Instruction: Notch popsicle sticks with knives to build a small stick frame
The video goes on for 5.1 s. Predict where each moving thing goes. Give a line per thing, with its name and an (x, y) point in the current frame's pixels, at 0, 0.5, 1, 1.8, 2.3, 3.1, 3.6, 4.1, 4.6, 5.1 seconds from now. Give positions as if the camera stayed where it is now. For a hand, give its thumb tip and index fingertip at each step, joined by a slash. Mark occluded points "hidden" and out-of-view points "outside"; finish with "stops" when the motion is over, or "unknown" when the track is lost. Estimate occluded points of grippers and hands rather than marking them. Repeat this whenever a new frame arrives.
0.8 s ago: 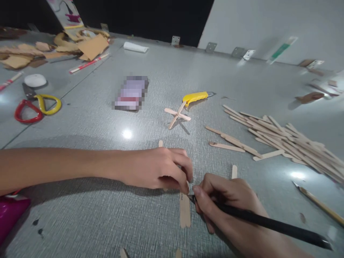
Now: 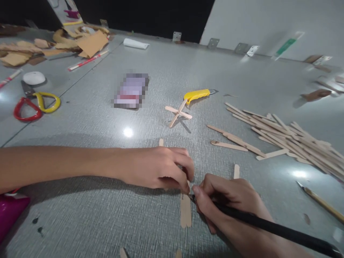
black craft knife: (266, 224) (261, 222) (261, 222) (263, 221) (264, 221) (263, 222) (265, 222) (261, 221) (258, 219) (258, 218)
right hand: (204, 177)/(218, 204) (204, 180)/(221, 207) (205, 181)/(227, 208) (206, 181)/(225, 210) (205, 179)/(220, 205) (207, 177)/(223, 207) (205, 178)/(223, 205) (206, 178)/(224, 206) (207, 179)/(230, 204) (206, 181)/(233, 205)

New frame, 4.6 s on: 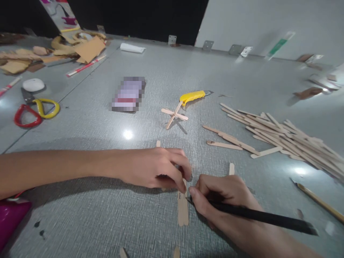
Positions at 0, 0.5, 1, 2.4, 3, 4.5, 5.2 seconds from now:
black craft knife: (252, 214) (251, 213) (250, 213) (253, 214) (268, 223) (248, 173) (248, 173)
gold craft knife: (320, 201) (320, 201) (320, 201) (320, 201) (320, 201) outside (290, 217)
marked popsicle stick: (180, 199) (181, 200) (181, 199) (181, 199) (179, 203) (174, 205) (174, 205)
marked popsicle stick: (185, 199) (186, 199) (185, 199) (186, 198) (186, 200) (191, 197) (190, 193)
left hand: (193, 178)/(195, 191) (192, 178)/(194, 190) (193, 177)/(194, 191) (192, 178)/(196, 190) (195, 169)/(203, 174) (200, 179)/(199, 185) (192, 178)/(201, 176)
right hand: (203, 177)/(225, 201) (203, 180)/(228, 202) (201, 179)/(222, 201) (203, 180)/(224, 202) (211, 171)/(220, 195) outside unknown

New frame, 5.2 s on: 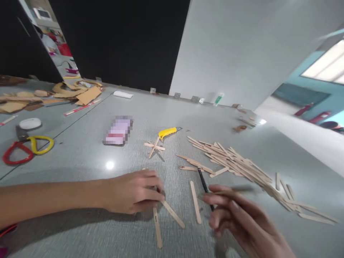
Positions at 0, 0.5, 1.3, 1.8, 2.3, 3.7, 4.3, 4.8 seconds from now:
gold craft knife: (234, 213) (210, 208) (210, 220) (215, 221) (213, 218) (217, 218) (208, 220) (208, 220)
marked popsicle stick: (170, 210) (170, 201) (169, 207) (170, 208) (170, 208) (171, 216) stops
left hand: (171, 196)/(179, 193) (166, 191)/(178, 189) (162, 189)/(176, 200) (162, 188)/(176, 199) (161, 188)/(177, 199) (168, 199)/(171, 201) (168, 199)/(174, 200) (168, 199)/(175, 201)

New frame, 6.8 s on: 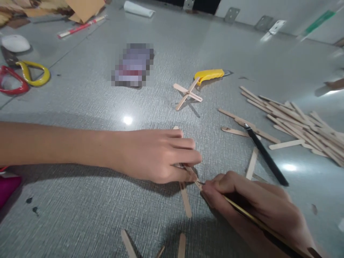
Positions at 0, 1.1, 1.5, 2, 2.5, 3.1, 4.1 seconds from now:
gold craft knife: (257, 223) (270, 230) (272, 231) (272, 228) stops
left hand: (200, 168)/(200, 171) (195, 166)/(197, 166) (194, 165)/(199, 168) (196, 165)/(200, 168) (195, 164)/(200, 167) (195, 165)/(199, 166) (192, 164)/(195, 166)
right hand: (214, 178)/(227, 199) (215, 175)/(231, 196) (217, 174)/(234, 197) (217, 171)/(230, 195) (214, 171)/(229, 195) (215, 175)/(228, 197) (215, 174)/(235, 199)

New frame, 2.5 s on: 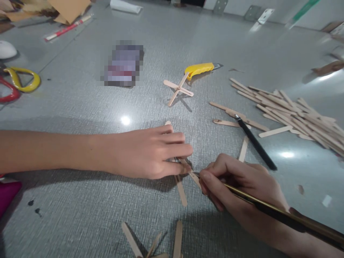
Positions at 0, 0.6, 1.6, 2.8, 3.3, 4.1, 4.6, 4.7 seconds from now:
gold craft knife: (261, 207) (260, 209) (260, 208) (254, 202) (255, 203) (254, 206) stops

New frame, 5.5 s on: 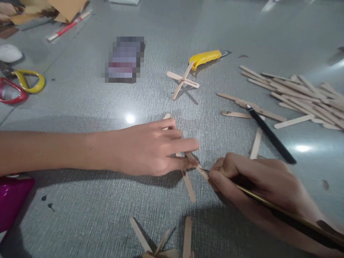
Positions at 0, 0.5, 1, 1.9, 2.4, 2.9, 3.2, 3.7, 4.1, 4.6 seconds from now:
gold craft knife: (270, 206) (271, 208) (278, 208) hidden hidden (244, 189) (246, 191) (247, 193) (245, 194) (243, 194)
marked popsicle stick: (185, 176) (185, 176) (185, 176) (190, 186) (190, 193) stops
marked popsicle stick: (202, 171) (202, 171) (202, 171) (189, 179) (185, 173) stops
left hand: (192, 150)/(203, 156) (192, 152)/(205, 154) (193, 152)/(205, 156) (192, 166)/(209, 171) (200, 177)/(206, 153) (180, 184)/(187, 184) (180, 180)/(189, 183) (180, 175)/(188, 182) (180, 173)/(187, 182) (179, 169)/(188, 181)

